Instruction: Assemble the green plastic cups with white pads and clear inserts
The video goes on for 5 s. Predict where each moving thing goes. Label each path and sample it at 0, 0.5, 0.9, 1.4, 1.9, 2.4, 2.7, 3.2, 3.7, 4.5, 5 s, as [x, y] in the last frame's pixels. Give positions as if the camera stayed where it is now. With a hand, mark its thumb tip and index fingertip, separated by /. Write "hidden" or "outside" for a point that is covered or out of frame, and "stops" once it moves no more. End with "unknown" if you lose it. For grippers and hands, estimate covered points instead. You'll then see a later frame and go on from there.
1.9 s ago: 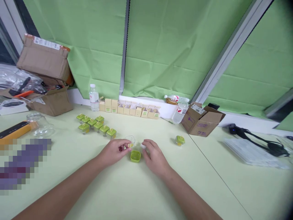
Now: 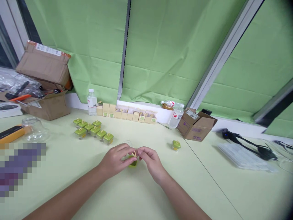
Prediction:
green square plastic lid: [133, 163] [133, 163] [128, 155] [128, 149] [132, 157] [132, 160] [132, 161] [133, 154] [136, 156] [137, 160] [135, 161]
small yellowish clear insert: [134, 154] [144, 149] [140, 150] [144, 149] [136, 154] [135, 154] [135, 154] [134, 154] hidden hidden hidden
left hand: [134, 157]/[136, 154] [132, 172]/[138, 151] [128, 162]/[132, 149] [126, 153]/[131, 144] [133, 163]/[137, 153] [134, 167]/[137, 156] [134, 167]/[137, 156] [133, 161]/[136, 149] [134, 160]/[138, 150] [129, 160]/[132, 160] [127, 160]/[129, 162]
right hand: [137, 152]/[135, 156] [143, 148]/[143, 150] [140, 152]/[139, 150] [143, 151]/[142, 148] [140, 157]/[136, 157] [137, 162]/[134, 166] [136, 161]/[132, 165] [140, 154]/[139, 148] [135, 157]/[134, 157] [135, 159]/[134, 158] [132, 161]/[132, 160]

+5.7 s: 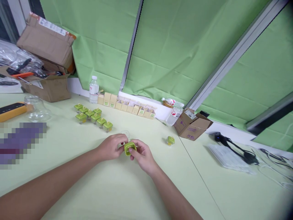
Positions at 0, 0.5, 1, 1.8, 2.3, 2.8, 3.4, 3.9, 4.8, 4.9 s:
green square plastic lid: [130, 149] [129, 149] [129, 149] [130, 149] [128, 151] [125, 147] [123, 144] [124, 145] stops
left hand: [124, 146]/[126, 148] [124, 146]/[126, 148] [123, 147]/[125, 148] [125, 154]/[139, 141] [128, 154]/[131, 149] [130, 152]/[131, 144] [127, 149]/[129, 139] [128, 150]/[129, 141] [127, 150]/[128, 143] [128, 150]/[128, 144]
right hand: [128, 148]/[129, 146] [128, 149]/[127, 146] [128, 149]/[127, 146] [132, 149]/[136, 141] [129, 150]/[132, 142] [137, 144]/[140, 136] [135, 145]/[137, 139] [132, 147]/[136, 140] [131, 148]/[134, 142] [131, 149]/[135, 143]

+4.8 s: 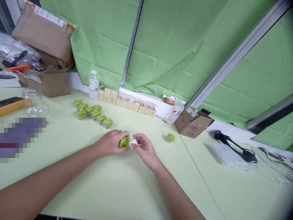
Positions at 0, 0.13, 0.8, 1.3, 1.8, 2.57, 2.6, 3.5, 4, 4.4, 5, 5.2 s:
white pad with stem: [133, 142] [134, 142] [130, 144] [126, 143] [126, 143] [125, 145] [125, 145] [125, 147] [124, 146] [125, 146] [124, 142] [124, 142]
left hand: [127, 146]/[128, 139] [128, 147]/[129, 140] [126, 144]/[128, 141] [127, 147]/[127, 143] [128, 147]/[128, 142] [128, 148]/[128, 144] [128, 148]/[128, 144] [127, 151]/[128, 147] [128, 149]/[130, 144] [127, 150]/[130, 145] [129, 146]/[131, 139] [129, 147]/[131, 140]
right hand: [132, 144]/[134, 139] [131, 146]/[136, 140] [128, 148]/[134, 141] [127, 148]/[126, 140] [128, 147]/[125, 138] [126, 148]/[126, 142] [126, 148]/[126, 142] [126, 151]/[125, 145] [125, 149]/[124, 143] [125, 149]/[127, 143] [129, 144]/[133, 139] [129, 143]/[130, 143]

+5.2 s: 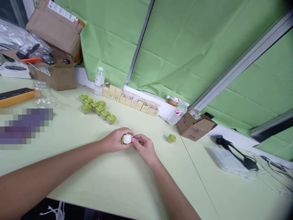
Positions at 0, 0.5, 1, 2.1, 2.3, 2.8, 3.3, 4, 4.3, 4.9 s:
green square plastic lid: [125, 139] [127, 139] [132, 140] [135, 136] [134, 137] [133, 137] [131, 139] [131, 139] [132, 142] [175, 145]
small clear plastic cup: [128, 127] hidden hidden [131, 140] [130, 140] [130, 142] [128, 142] [129, 143] [131, 146] [174, 148]
left hand: [131, 143]/[134, 137] [134, 145]/[135, 137] [135, 151]/[140, 134] [131, 144]/[136, 130] [131, 145]/[136, 132] [131, 146]/[137, 135] [129, 146]/[137, 135] [132, 146]/[137, 134] [133, 139]/[134, 135] [129, 137]/[131, 133]
right hand: [132, 140]/[132, 140] [134, 139]/[130, 141] [133, 139]/[129, 140] [140, 134]/[137, 132] [139, 135]/[135, 133] [139, 137]/[135, 134] [135, 139]/[131, 135] [134, 139]/[130, 136] [134, 138]/[130, 136] [177, 141]/[174, 142]

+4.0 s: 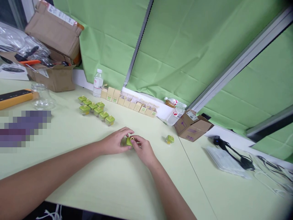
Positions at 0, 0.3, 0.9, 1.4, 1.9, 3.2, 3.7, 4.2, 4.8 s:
green square plastic lid: [129, 141] [131, 143] [173, 146] [176, 143] hidden [179, 143] stops
small clear plastic cup: [128, 144] [130, 147] [172, 149] [175, 147] hidden [178, 146] stops
green square plastic lid: [110, 119] [110, 119] [110, 119] [110, 119] hidden [129, 134] [126, 137] [127, 144] [144, 136]
small clear plastic cup: [109, 123] [109, 123] [109, 123] [109, 123] hidden [128, 138] [125, 141] [124, 136] [123, 131]
left hand: [130, 147]/[135, 135] [131, 140]/[133, 137] [127, 138]/[129, 135] [126, 141]/[129, 138] [118, 123]/[121, 118] [127, 140]/[129, 127] [123, 145]/[131, 132] [129, 151]/[128, 143] [125, 136]/[123, 128]
right hand: [132, 140]/[128, 137] [132, 140]/[128, 138] [175, 142]/[172, 143] [180, 142]/[178, 139] [177, 137]/[177, 132] [134, 142]/[134, 135] [133, 141]/[129, 137] [128, 139]/[123, 138] [146, 130]/[143, 133]

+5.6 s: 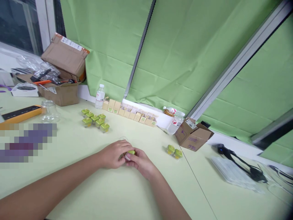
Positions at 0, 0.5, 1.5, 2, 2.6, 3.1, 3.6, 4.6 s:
green square plastic lid: [130, 153] [133, 154] [132, 154] [131, 155] [130, 149] [126, 142] [127, 143] [130, 146]
white pad with stem: [128, 157] [130, 159] [132, 159] [132, 157] [132, 157] [134, 151] [135, 149] hidden
left hand: [125, 157]/[137, 153] [126, 159]/[139, 155] [126, 160]/[140, 152] [128, 158]/[139, 153] [127, 154]/[136, 147] [123, 147]/[131, 139] [129, 149]/[129, 139] [130, 147]/[129, 149]
right hand: [128, 154]/[127, 152] [128, 156]/[128, 156] [130, 157]/[129, 155] [130, 159]/[129, 153] [130, 160]/[128, 154] [130, 153]/[129, 146] [131, 150]/[131, 143] [134, 146]/[134, 146]

